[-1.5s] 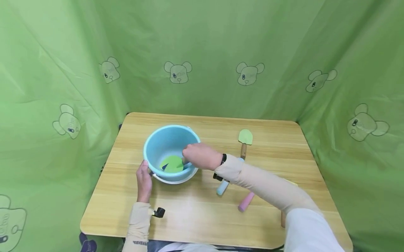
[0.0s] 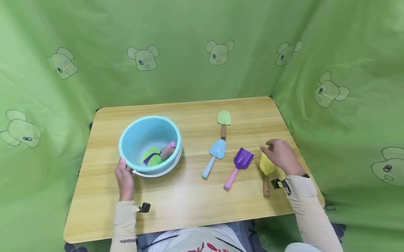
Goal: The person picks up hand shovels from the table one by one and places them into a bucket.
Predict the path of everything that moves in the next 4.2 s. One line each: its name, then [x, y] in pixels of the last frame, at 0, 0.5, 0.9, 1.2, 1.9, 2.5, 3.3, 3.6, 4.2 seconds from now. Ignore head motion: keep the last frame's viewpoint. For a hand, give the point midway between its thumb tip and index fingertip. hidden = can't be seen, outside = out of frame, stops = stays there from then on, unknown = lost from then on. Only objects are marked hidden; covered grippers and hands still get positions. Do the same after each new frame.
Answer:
yellow shovel with wooden handle: [266, 173] [266, 173] [265, 173] [266, 174] [266, 174] [264, 169] [254, 151] [245, 144] [227, 133]
right hand: [272, 146] [279, 177] [273, 185] [274, 186] [275, 185] [275, 177] [267, 162] [262, 154] [248, 144]

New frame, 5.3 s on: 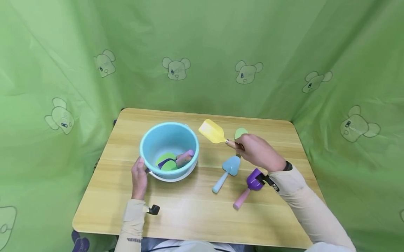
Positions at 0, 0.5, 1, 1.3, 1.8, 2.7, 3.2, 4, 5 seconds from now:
yellow shovel with wooden handle: [223, 139] [201, 140] [187, 150] [182, 158] [177, 164] [170, 166] stops
purple shovel with pink handle: [250, 188] [250, 188] [250, 188] [250, 188] [250, 188] [250, 188] [250, 188] [254, 184] [258, 180]
right hand: [245, 152] [221, 148] [207, 152] [197, 159] [194, 162] [226, 157] [263, 192] [253, 199] [270, 197]

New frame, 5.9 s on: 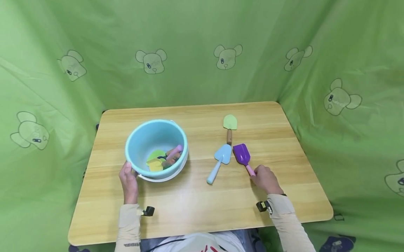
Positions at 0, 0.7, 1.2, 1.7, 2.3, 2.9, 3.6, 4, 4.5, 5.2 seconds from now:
purple shovel with pink handle: [246, 165] [238, 150] [219, 138] [203, 133] [179, 139] [163, 158] [154, 163] stops
right hand: [261, 176] [255, 161] [241, 148] [229, 141] [202, 142] [176, 159] [170, 162] [172, 161] [228, 138] [244, 150]

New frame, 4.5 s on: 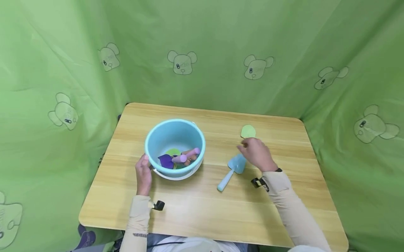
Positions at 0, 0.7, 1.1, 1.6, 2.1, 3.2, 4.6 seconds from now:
pale green shovel with wooden handle: [247, 137] [247, 137] [247, 137] [252, 139] [254, 138] [241, 138] [229, 127]
right hand: [248, 147] [261, 162] [255, 157] [257, 152] [261, 145] [252, 143] [246, 134]

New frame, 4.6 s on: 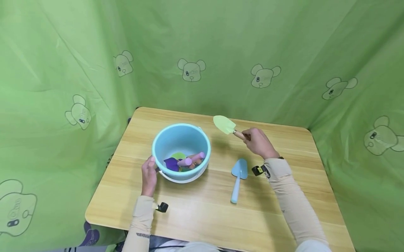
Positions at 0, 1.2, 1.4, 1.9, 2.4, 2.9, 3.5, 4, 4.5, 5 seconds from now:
pale green shovel with wooden handle: [234, 131] [213, 133] [208, 135] [201, 138] [194, 141] [191, 146] [190, 150] [185, 153] stops
right hand: [251, 140] [235, 140] [231, 141] [217, 141] [210, 143] [206, 150] [203, 159] [213, 149] [248, 154] [261, 183]

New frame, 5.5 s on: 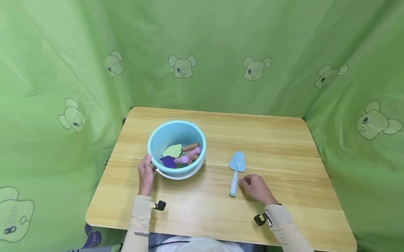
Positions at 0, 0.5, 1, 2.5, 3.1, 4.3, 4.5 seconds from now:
light blue trowel: [236, 172] [236, 172] [236, 172] [230, 161] [226, 147] [203, 137] [199, 136]
right hand: [249, 181] [243, 182] [248, 186] [248, 171] [246, 157] [228, 144] [225, 143]

